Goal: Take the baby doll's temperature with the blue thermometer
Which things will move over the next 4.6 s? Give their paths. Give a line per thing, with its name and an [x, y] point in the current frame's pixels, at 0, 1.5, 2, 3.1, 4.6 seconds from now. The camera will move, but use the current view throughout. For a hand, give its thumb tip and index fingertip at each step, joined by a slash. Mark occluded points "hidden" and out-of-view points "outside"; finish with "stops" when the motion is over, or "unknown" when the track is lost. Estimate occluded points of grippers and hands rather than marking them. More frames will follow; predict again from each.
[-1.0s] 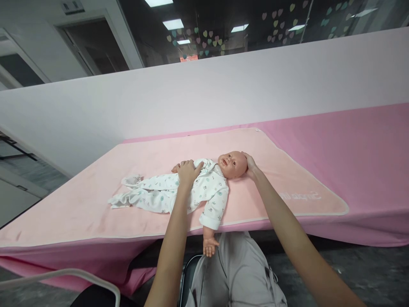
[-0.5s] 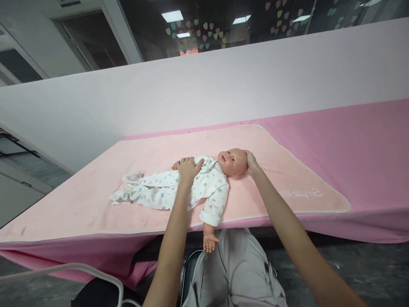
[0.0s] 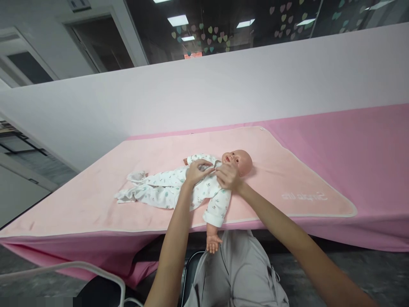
blue-tipped thermometer: hidden hidden hidden [206, 156] [236, 178]
left hand: [212, 167]/[212, 165] [207, 160]/[208, 159] [208, 161]/[209, 160] [193, 157]/[195, 158] [209, 163]/[211, 161]
right hand: [220, 174]/[216, 174] [212, 164]/[209, 163] [212, 162]/[209, 159] [225, 155]/[221, 150] [243, 179]/[238, 176]

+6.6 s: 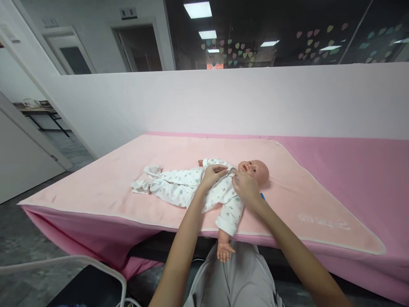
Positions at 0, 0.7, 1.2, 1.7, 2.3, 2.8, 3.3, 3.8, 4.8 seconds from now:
left hand: [229, 172]/[229, 170] [229, 172]/[229, 170] [229, 175]/[231, 173] [228, 176]/[230, 172] [228, 175]/[231, 171] [225, 172]/[227, 171] [217, 182]/[218, 179] [215, 185]/[216, 181] [212, 182]/[215, 181]
right hand: [237, 178]/[234, 175] [230, 176]/[224, 172] [231, 176]/[226, 172] [233, 177]/[227, 173] [230, 179]/[224, 172] [231, 177]/[223, 170] [222, 179]/[215, 176] [221, 180]/[217, 180] [221, 179]/[216, 177]

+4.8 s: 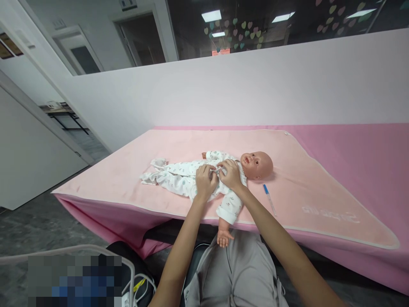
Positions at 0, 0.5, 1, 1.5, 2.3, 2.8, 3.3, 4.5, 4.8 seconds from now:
left hand: [213, 173]/[216, 172] [213, 174]/[217, 172] [202, 182]/[203, 171] [204, 180]/[206, 174] [206, 179]/[208, 178] [202, 177]/[205, 178] [202, 174]/[203, 177] [226, 159]/[227, 160] [225, 162]/[226, 162]
right hand: [221, 170]/[217, 168] [221, 169]/[216, 165] [206, 179]/[201, 175] [208, 174]/[206, 175] [208, 174]/[207, 175] [207, 175]/[206, 175] [208, 174]/[206, 175] [279, 205]/[276, 207] [273, 185]/[272, 189]

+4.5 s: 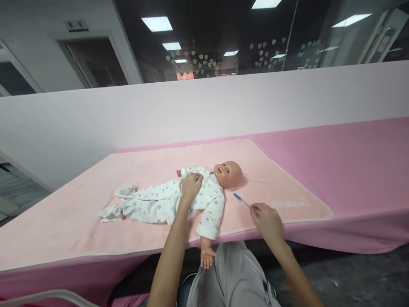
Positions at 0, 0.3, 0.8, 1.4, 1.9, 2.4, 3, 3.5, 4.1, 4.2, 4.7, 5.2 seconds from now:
blue-tipped thermometer: [244, 202] [243, 195] [244, 148] [212, 137] [214, 145] [223, 143] [217, 178] [213, 207] [212, 176] [213, 172] stops
left hand: [201, 174]/[202, 175] [200, 177]/[202, 177] [200, 176]/[203, 177] [201, 177]/[203, 177] [200, 177]/[203, 177] [200, 177]/[203, 177] [200, 178]/[203, 178] [200, 178]/[203, 178] [208, 181]/[209, 181] [209, 182]/[209, 181] [205, 180]/[208, 180] [204, 181]/[209, 178]
right hand: [253, 208]/[252, 209] [244, 190]/[245, 194] [236, 142]/[229, 161] [210, 121]/[194, 138] [202, 150]/[203, 153] [210, 149]/[215, 157] [201, 170]/[210, 181] [207, 198]/[215, 211] [207, 170]/[206, 174] [208, 165]/[207, 168] [209, 169]/[209, 168] [209, 172]/[208, 167]

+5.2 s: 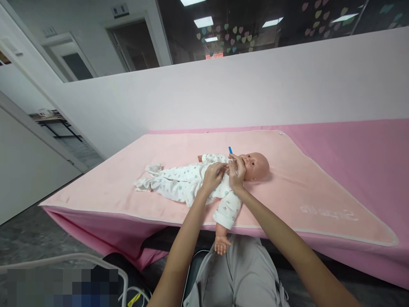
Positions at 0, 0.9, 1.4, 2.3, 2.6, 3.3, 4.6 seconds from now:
blue-tipped thermometer: [233, 159] [232, 162] [234, 162] [261, 198] stops
left hand: [224, 170]/[230, 167] [225, 172]/[227, 171] [225, 170]/[227, 168] [225, 169]/[227, 169] [221, 170]/[225, 168] [220, 166]/[221, 164] [212, 175]/[213, 176]
right hand: [231, 161]/[230, 156] [230, 162]/[228, 157] [231, 163]/[230, 158] [259, 200]/[257, 199] [224, 168]/[217, 164] [227, 171]/[219, 166] [218, 173]/[216, 174]

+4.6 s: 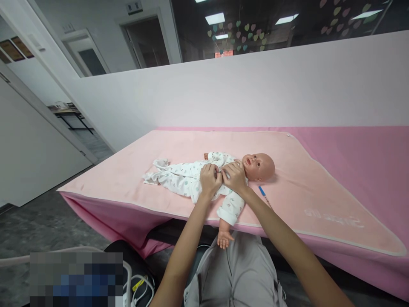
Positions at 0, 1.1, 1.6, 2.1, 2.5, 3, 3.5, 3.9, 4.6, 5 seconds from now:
left hand: [217, 173]/[218, 174] [217, 173]/[218, 172] [217, 173]/[218, 168] [217, 172]/[218, 167] [216, 174]/[219, 169] [205, 180]/[208, 178] stops

